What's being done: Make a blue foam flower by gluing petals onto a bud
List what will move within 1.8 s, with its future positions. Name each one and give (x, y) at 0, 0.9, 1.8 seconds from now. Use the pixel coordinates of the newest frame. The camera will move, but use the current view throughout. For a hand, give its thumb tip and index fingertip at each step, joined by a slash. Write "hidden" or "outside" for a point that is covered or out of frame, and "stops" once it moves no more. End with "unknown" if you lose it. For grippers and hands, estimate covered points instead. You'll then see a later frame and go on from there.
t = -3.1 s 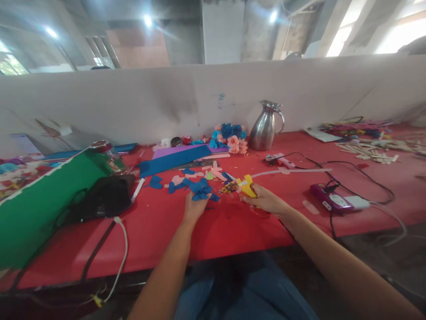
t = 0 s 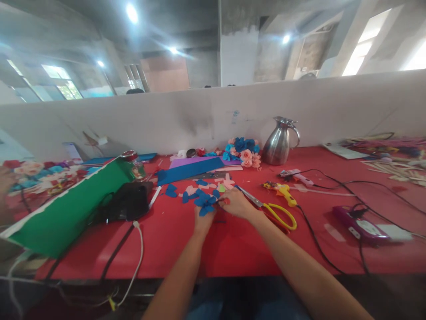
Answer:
partly made blue foam flower: (206, 203) (208, 194) (203, 192)
blue foam petal: (219, 201) (229, 186) (224, 187)
left hand: (220, 201)/(214, 202) (211, 199)/(214, 201) (213, 195)/(213, 196)
right hand: (220, 203)/(216, 203) (232, 182)/(231, 183) (230, 181)/(230, 184)

